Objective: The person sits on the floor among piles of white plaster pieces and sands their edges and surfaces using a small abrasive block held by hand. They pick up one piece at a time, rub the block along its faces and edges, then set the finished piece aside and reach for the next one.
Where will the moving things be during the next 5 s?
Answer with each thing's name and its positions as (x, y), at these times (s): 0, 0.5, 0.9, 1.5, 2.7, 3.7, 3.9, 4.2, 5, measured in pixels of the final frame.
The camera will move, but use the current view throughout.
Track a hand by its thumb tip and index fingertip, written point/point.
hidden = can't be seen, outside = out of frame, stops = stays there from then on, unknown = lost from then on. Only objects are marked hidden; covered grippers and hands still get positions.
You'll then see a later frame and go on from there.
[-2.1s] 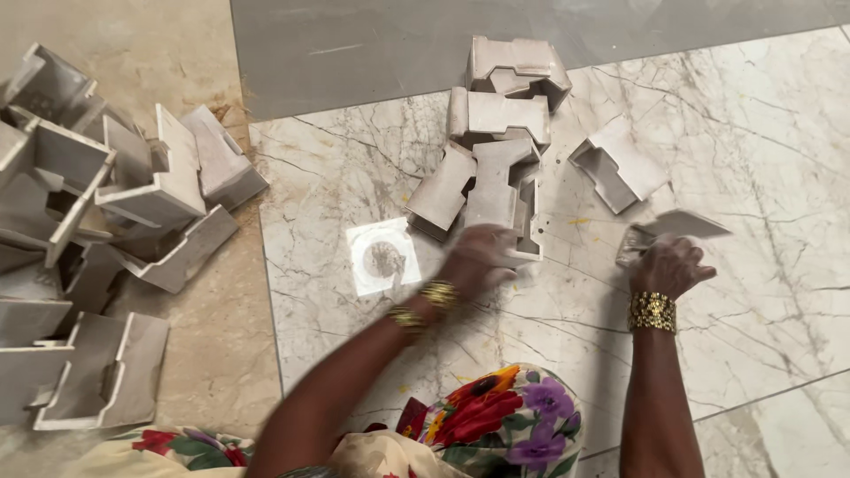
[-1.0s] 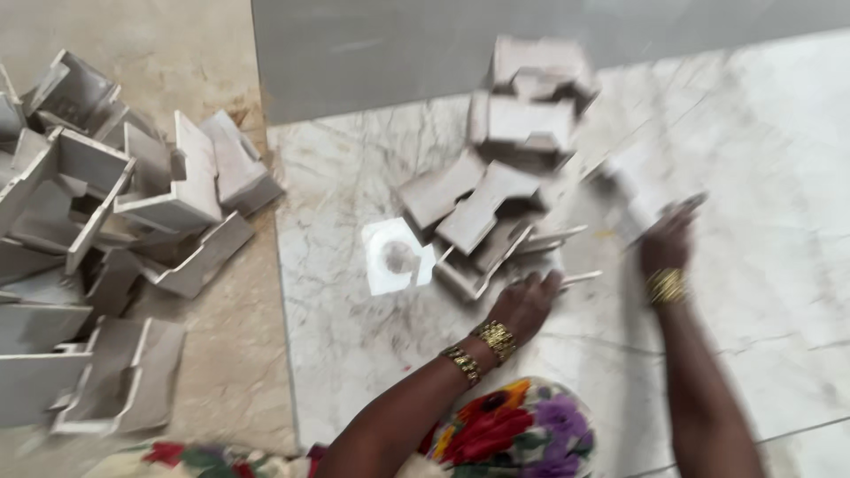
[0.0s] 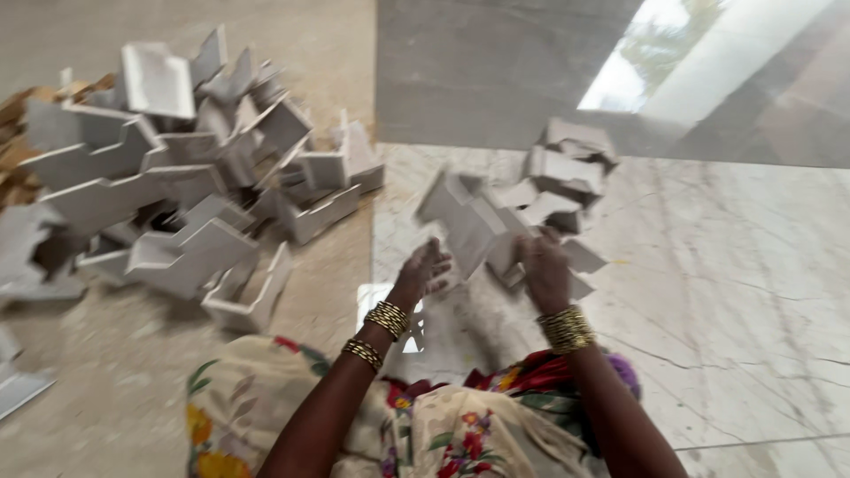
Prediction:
dark abrasive sanding block: (529, 239) (450, 261) (432, 288) (405, 297) (444, 269) (438, 277) (442, 268) (424, 292) (394, 301)
white U-shaped plaster piece: (465, 223) (395, 284) (419, 329) (409, 284) (404, 305) (401, 304) (402, 294) (398, 296) (418, 294)
left hand: (433, 241)/(443, 248) (389, 275)/(390, 270) (421, 308)/(414, 317) (363, 281)/(399, 286) (386, 291)/(428, 303) (386, 297)/(431, 312) (410, 315)/(422, 306) (381, 291)/(393, 287) (364, 280)/(411, 274)
right hand: (521, 236)/(525, 246) (452, 273)/(451, 263) (436, 287)/(438, 282) (408, 293)/(410, 288) (437, 270)/(442, 270) (439, 271)/(442, 270) (441, 263)/(441, 258) (430, 292)/(429, 284) (407, 287)/(411, 283)

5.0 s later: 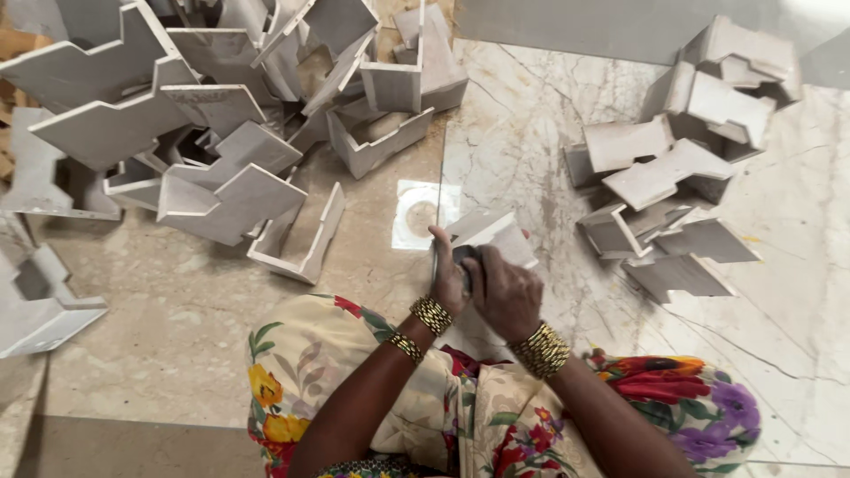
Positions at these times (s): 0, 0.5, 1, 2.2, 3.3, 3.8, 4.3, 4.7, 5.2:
dark abrasive sanding block: (469, 260) (532, 233) (491, 252) (474, 232) (523, 254) (529, 243) (532, 232) (548, 237) (511, 248)
white U-shaped plaster piece: (491, 243) (469, 240) (476, 215) (501, 236) (497, 256) (495, 252) (498, 249) (489, 242) (490, 247)
left hand: (432, 225)/(488, 220) (483, 248)/(492, 239) (501, 271)/(498, 268) (505, 279)/(483, 253) (493, 298)/(499, 290) (495, 298)/(502, 289) (495, 289)/(505, 285) (486, 295)/(462, 224) (479, 242)/(456, 227)
right hand: (486, 246)/(491, 239) (528, 229)/(541, 224) (493, 250)/(505, 249) (474, 224)/(468, 223) (536, 249)/(523, 248) (531, 244)/(520, 240) (534, 229)/(523, 224) (557, 241)/(550, 228) (521, 252)/(516, 239)

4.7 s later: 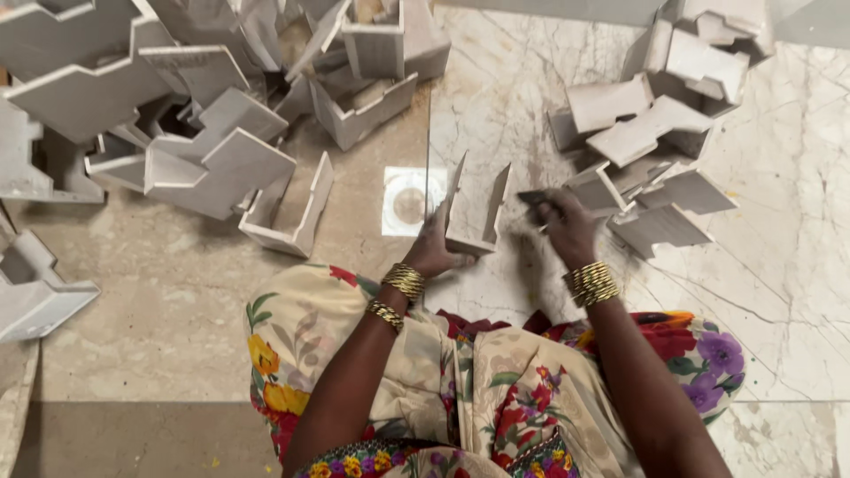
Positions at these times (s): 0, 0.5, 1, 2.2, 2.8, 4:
dark abrasive sanding block: (534, 200) (499, 213) (499, 220) (479, 229) (454, 268) (484, 228)
white U-shaped plaster piece: (477, 208) (478, 214) (454, 187) (489, 198) (439, 196) (467, 191)
left hand: (477, 261)/(449, 193) (467, 210)/(444, 197) (450, 199)/(422, 184) (468, 224)/(448, 185) (414, 195)/(413, 168) (467, 217)/(429, 171)
right hand: (542, 204)/(535, 191) (509, 216)/(503, 203) (507, 222)/(505, 210) (475, 221)/(478, 219) (475, 266)/(460, 261) (495, 231)/(487, 205)

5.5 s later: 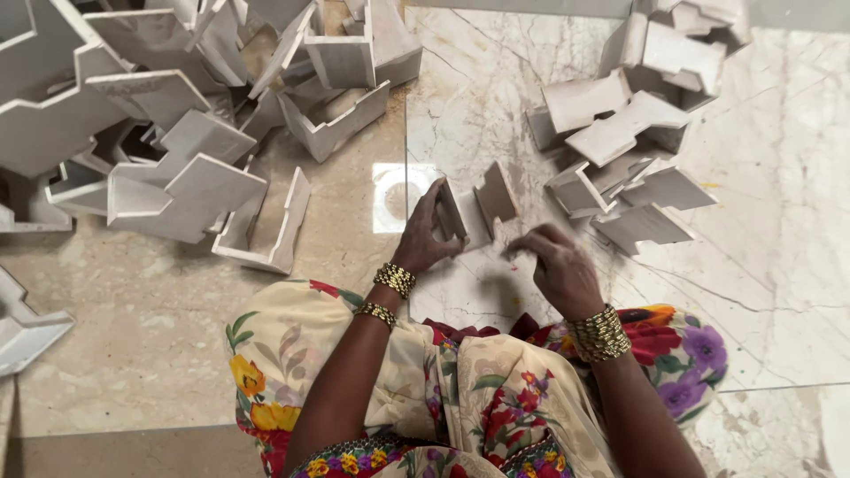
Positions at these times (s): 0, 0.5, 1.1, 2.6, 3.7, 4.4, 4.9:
dark abrasive sanding block: (513, 250) (452, 210) (422, 217) (466, 217) (433, 178) (417, 150) (439, 170)
white U-shaped plaster piece: (475, 212) (472, 186) (471, 193) (454, 194) (457, 198) (452, 187) (449, 199)
left hand: (466, 244)/(441, 179) (463, 227)/(459, 209) (425, 208)/(420, 221) (440, 235)/(461, 208) (443, 196)/(439, 167) (424, 148)/(426, 136) (453, 188)/(459, 167)
right hand: (539, 254)/(511, 243) (466, 218)/(466, 207) (433, 225)/(445, 214) (462, 234)/(462, 239) (442, 242)/(474, 195) (439, 239)/(481, 193) (438, 253)/(470, 199)

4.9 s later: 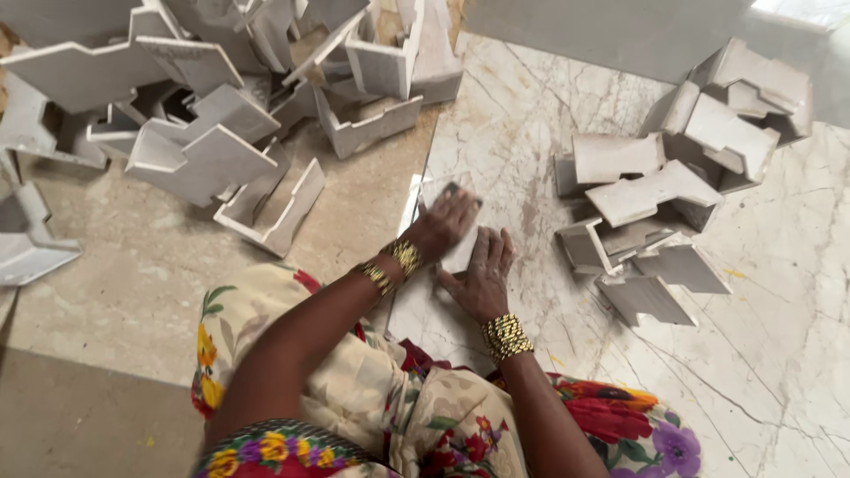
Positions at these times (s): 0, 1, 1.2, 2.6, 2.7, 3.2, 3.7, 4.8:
dark abrasive sanding block: (458, 195) (447, 244) (431, 225) (500, 206) (502, 216) (491, 215) (479, 227) (480, 218)
white U-shaped plaster piece: (462, 226) (442, 210) (467, 207) (492, 215) (497, 226) (497, 239) (515, 232) (524, 229)
left hand: (468, 216)/(478, 197) (455, 256)/(464, 230) (442, 231)/(455, 210) (504, 237)/(512, 200) (502, 240)/(509, 203) (476, 224)/(489, 203) (467, 240)/(477, 217) (461, 239)/(469, 210)
right hand: (439, 276)/(483, 231) (465, 267)/(467, 237) (468, 257)/(480, 234) (567, 233)/(514, 231) (565, 239)/(517, 238) (552, 233)/(505, 221) (586, 232)/(551, 209) (596, 240)/(564, 215)

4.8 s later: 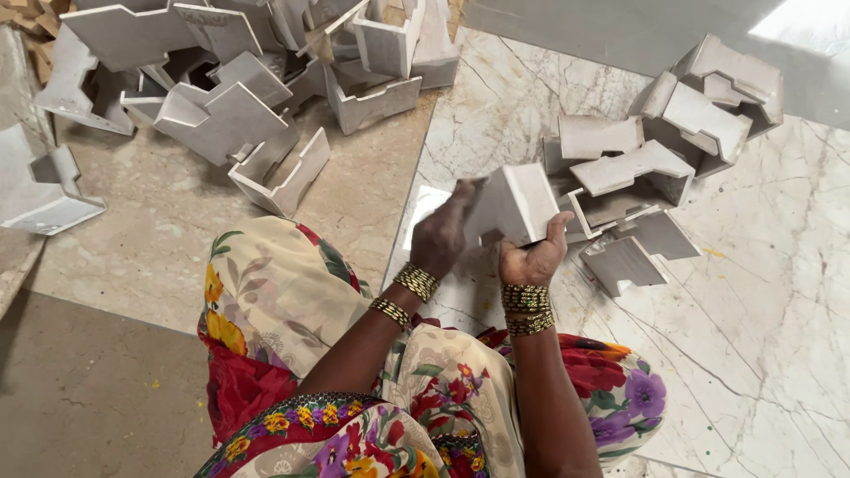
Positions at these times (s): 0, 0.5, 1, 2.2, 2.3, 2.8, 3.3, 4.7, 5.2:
dark abrasive sanding block: (469, 190) (472, 246) (489, 241) (463, 191) (430, 185) (406, 194) (409, 199) (468, 209) (468, 219)
white U-shaped plaster piece: (511, 206) (541, 198) (544, 197) (519, 189) (502, 179) (482, 189) (485, 196) (478, 195) (459, 218)
left hand: (451, 209)/(459, 182) (478, 264)/(489, 239) (483, 247)/(487, 238) (460, 190)/(462, 195) (421, 186)/(425, 180) (401, 191)/(404, 192) (402, 198)/(407, 193) (450, 191)/(449, 194) (471, 254)/(465, 240)
right hand: (576, 214)/(549, 194) (617, 220)/(594, 196) (623, 216)/(599, 189) (536, 197)/(535, 185) (494, 209)/(498, 200) (466, 240)/(473, 225) (466, 246)/(471, 235) (483, 227)/(473, 207) (465, 240)/(464, 217)

